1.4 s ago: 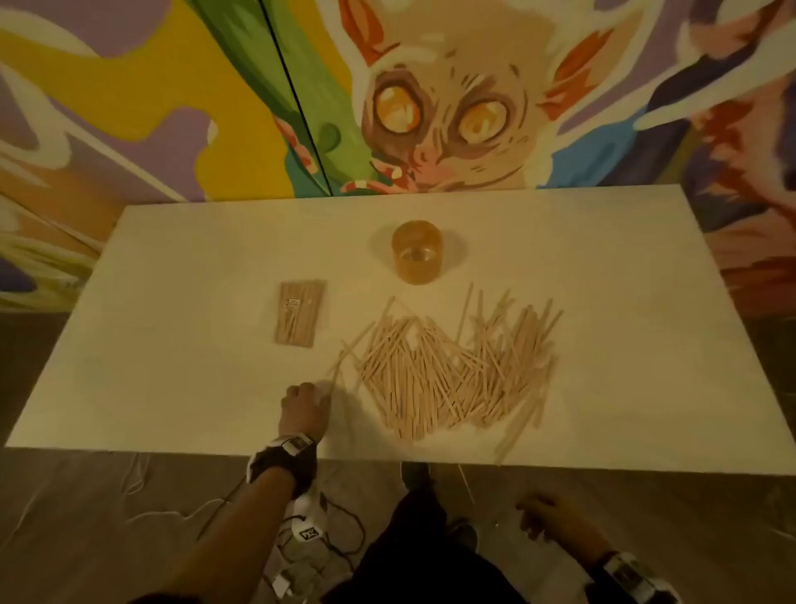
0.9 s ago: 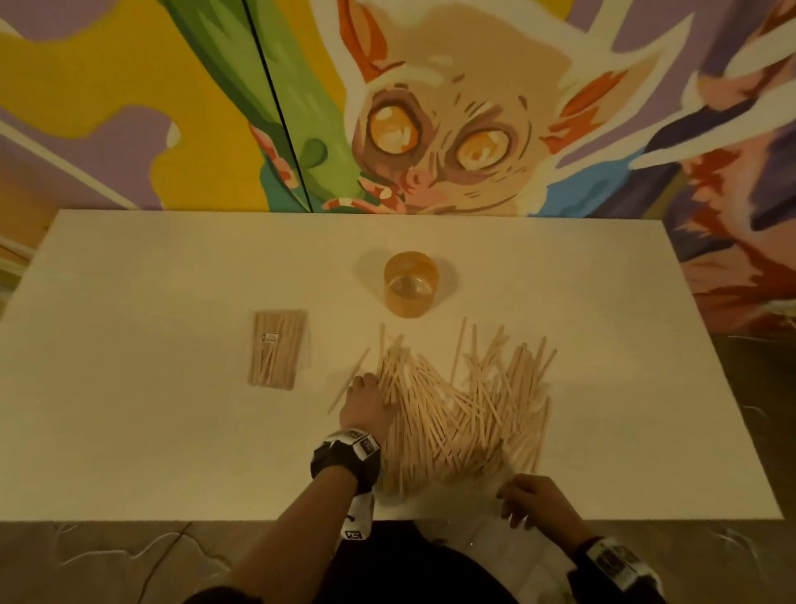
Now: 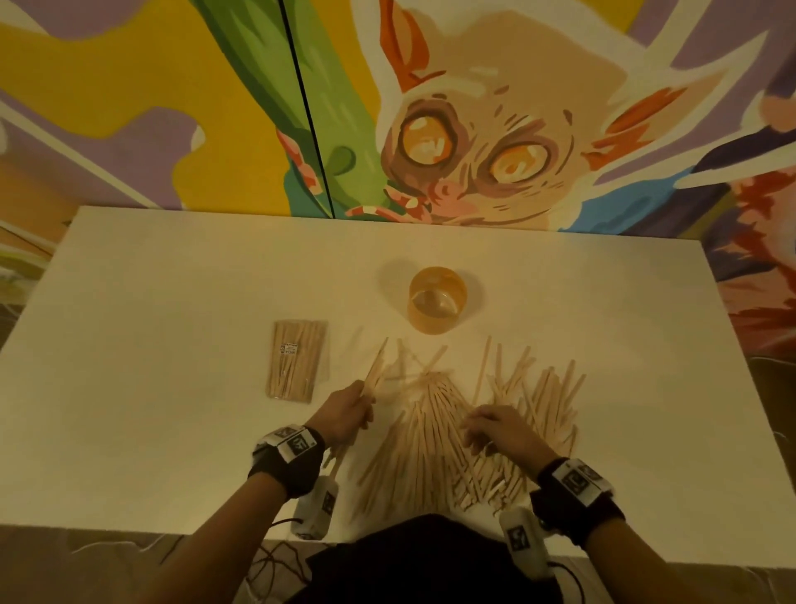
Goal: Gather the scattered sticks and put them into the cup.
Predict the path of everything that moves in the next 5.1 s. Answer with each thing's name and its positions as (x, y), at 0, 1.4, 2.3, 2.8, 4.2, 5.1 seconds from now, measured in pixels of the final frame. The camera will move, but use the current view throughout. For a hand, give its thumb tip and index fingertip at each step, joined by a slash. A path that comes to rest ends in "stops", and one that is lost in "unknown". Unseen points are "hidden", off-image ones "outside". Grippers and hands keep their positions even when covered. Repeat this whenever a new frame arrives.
bundle of wooden sticks: (367, 389) (430, 415) (411, 413) (418, 408) (430, 420) (427, 416)
left hand: (369, 392)/(371, 404) (439, 431)/(443, 383) (394, 389)/(399, 408) (397, 379)/(401, 398) (373, 421)/(394, 394) (413, 387)/(418, 405)
right hand: (467, 422)/(463, 433) (427, 419)/(426, 418) (432, 413)/(429, 410) (424, 405)/(420, 399) (452, 420)/(446, 422) (440, 412)/(434, 413)

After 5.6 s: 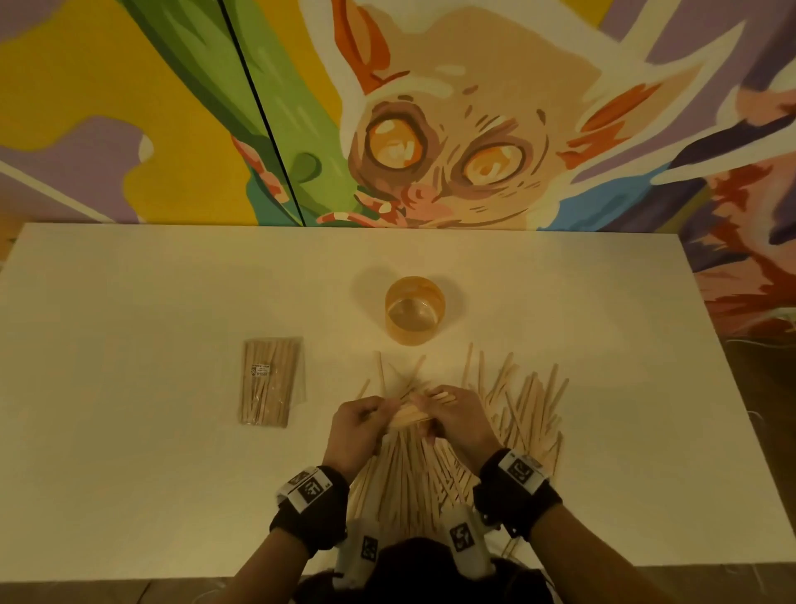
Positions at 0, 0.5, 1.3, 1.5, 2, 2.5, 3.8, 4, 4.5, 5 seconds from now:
bundle of wooden sticks: (408, 415) (433, 300) (414, 297) stops
pile of loose wooden sticks: (456, 451) (456, 451) (456, 451) (460, 452) (474, 444) (469, 434) (480, 431) stops
left hand: (395, 399)/(403, 420) (346, 393)/(356, 395) (362, 453)/(348, 452) (391, 471)/(362, 453) (427, 481)/(403, 439) (413, 469)/(397, 452) (405, 495)/(405, 508) (419, 496)/(431, 488) (431, 480)/(435, 410) (408, 481)/(403, 462)
right hand: (415, 397)/(414, 407) (426, 278)/(438, 278) (480, 441)/(486, 455) (497, 514)/(506, 541) (514, 551)/(520, 570) (503, 479)/(510, 490) (433, 430)/(425, 446) (422, 456)/(416, 473) (415, 473)/(409, 468) (442, 462)/(435, 455)

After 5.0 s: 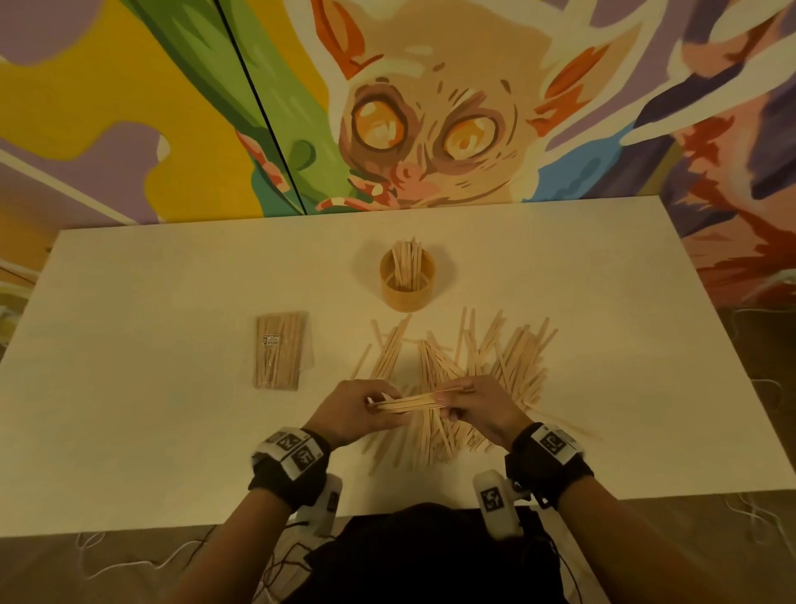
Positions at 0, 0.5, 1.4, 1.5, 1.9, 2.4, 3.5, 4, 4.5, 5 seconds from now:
bundle of wooden sticks: (417, 401) (411, 393) (405, 370) (409, 366) (404, 329) (424, 263) hidden hidden hidden hidden
left hand: (406, 415)/(402, 401) (397, 379)/(396, 392) (385, 347)/(400, 361) (397, 348)/(405, 358) (383, 311)/(397, 324) (347, 324)/(348, 319) (394, 380)/(375, 358) (448, 400)/(414, 363) (439, 394)/(430, 373) (417, 372)/(416, 375)
right hand: (436, 399)/(431, 395) (422, 367)/(411, 388) (427, 336)/(428, 368) (422, 333)/(424, 364) (418, 303)/(424, 323) (424, 233)/(434, 240) (477, 392)/(484, 417) (483, 423)/(491, 445) (492, 437)/(496, 454) (484, 425)/(485, 441)

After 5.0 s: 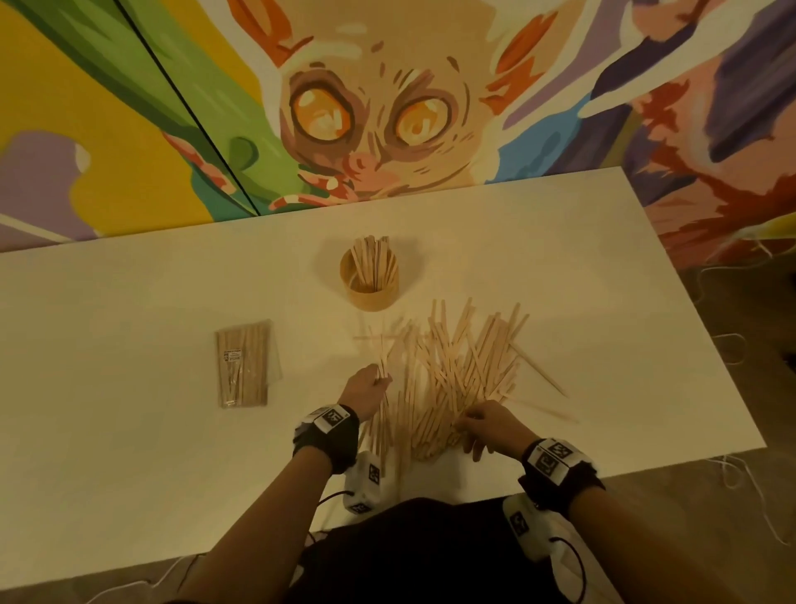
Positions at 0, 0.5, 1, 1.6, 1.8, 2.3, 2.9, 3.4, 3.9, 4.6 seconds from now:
bundle of wooden sticks: (381, 380) (364, 363) (352, 325) (389, 373) (383, 382) (384, 385) (382, 394) (373, 385) (378, 372) (372, 336)
left hand: (389, 375)/(389, 377) (364, 355)/(373, 361) (355, 343)/(360, 339) (381, 395)/(373, 404) (381, 393)/(375, 400) (389, 390)/(384, 332) (374, 409)/(368, 390) (363, 363)/(366, 383) (357, 352)/(365, 366) (351, 321)/(363, 331)
right hand: (460, 422)/(462, 439) (385, 402)/(392, 417) (358, 407)/(366, 421) (403, 330)/(398, 354) (380, 362)/(383, 379) (375, 385)/(372, 382) (400, 388)/(399, 386) (381, 377)/(379, 377) (391, 341)/(391, 370) (378, 308)/(383, 328)

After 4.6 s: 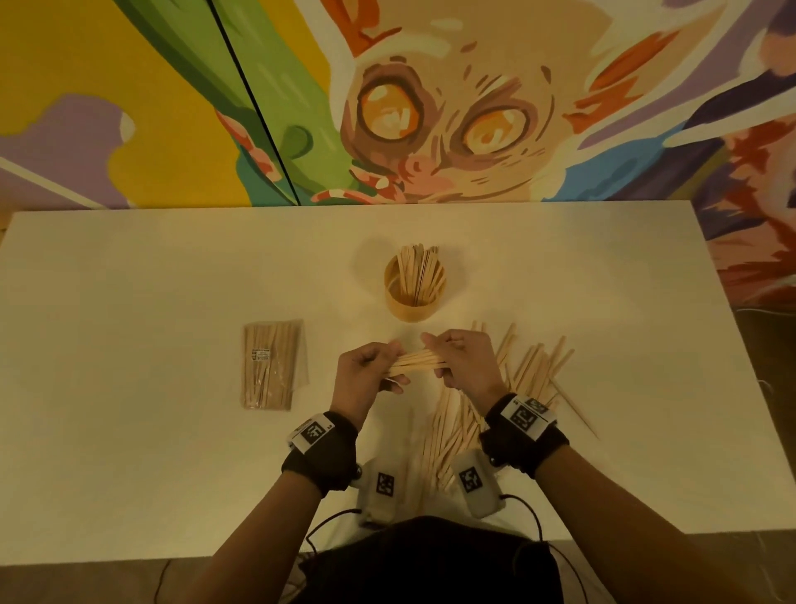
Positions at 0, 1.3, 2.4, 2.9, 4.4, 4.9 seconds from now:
bundle of wooden sticks: (415, 362) (386, 277) hidden hidden hidden hidden
bundle of wooden sticks: hidden hidden hidden hidden (471, 460) (538, 450)
pile of loose wooden sticks: (491, 405) (491, 405) (491, 405) (508, 410) (586, 442) (586, 442)
left hand: (396, 344)/(407, 355) (396, 323)/(358, 286) (378, 454)/(375, 459) (479, 452)/(425, 428) (449, 482)/(440, 489) (534, 465)/(520, 460)
right hand: (426, 334)/(429, 355) (373, 256)/(387, 255) (534, 503)/(539, 516) (544, 520)/(544, 532) (549, 432)/(543, 447) (549, 420)/(540, 423)

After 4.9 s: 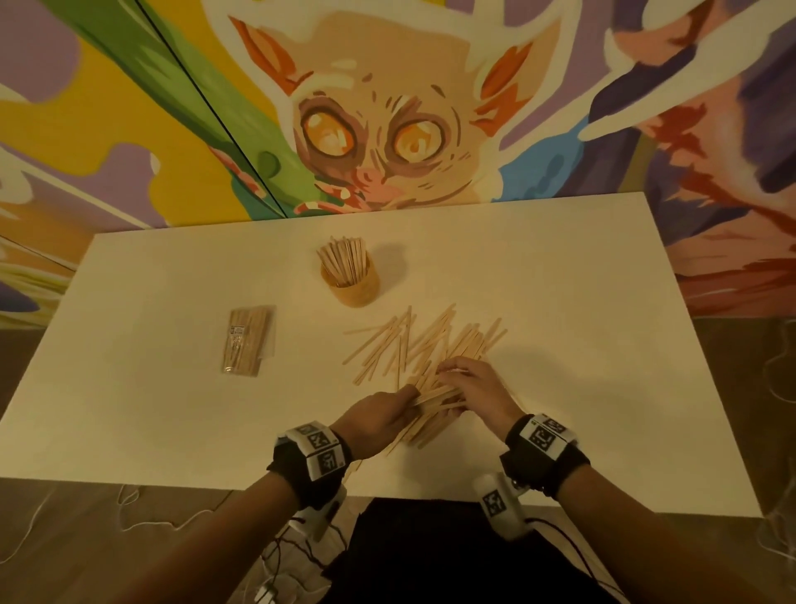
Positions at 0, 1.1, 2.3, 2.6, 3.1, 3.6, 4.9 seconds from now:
bundle of wooden sticks: (429, 399) (447, 384) (437, 383) (432, 383) (426, 389) (426, 381) (380, 378)
left hand: (419, 408)/(416, 408) (430, 402)/(426, 405) (429, 400)/(439, 330) (434, 399)/(437, 357) (419, 399)/(399, 397) (423, 391)/(410, 390) (358, 358)/(374, 369)
right hand: (441, 373)/(435, 377) (473, 366)/(451, 370) (426, 378)/(421, 379) (426, 382)/(426, 382) (420, 368)/(433, 381) (446, 355)/(459, 376) (387, 347)/(400, 367)

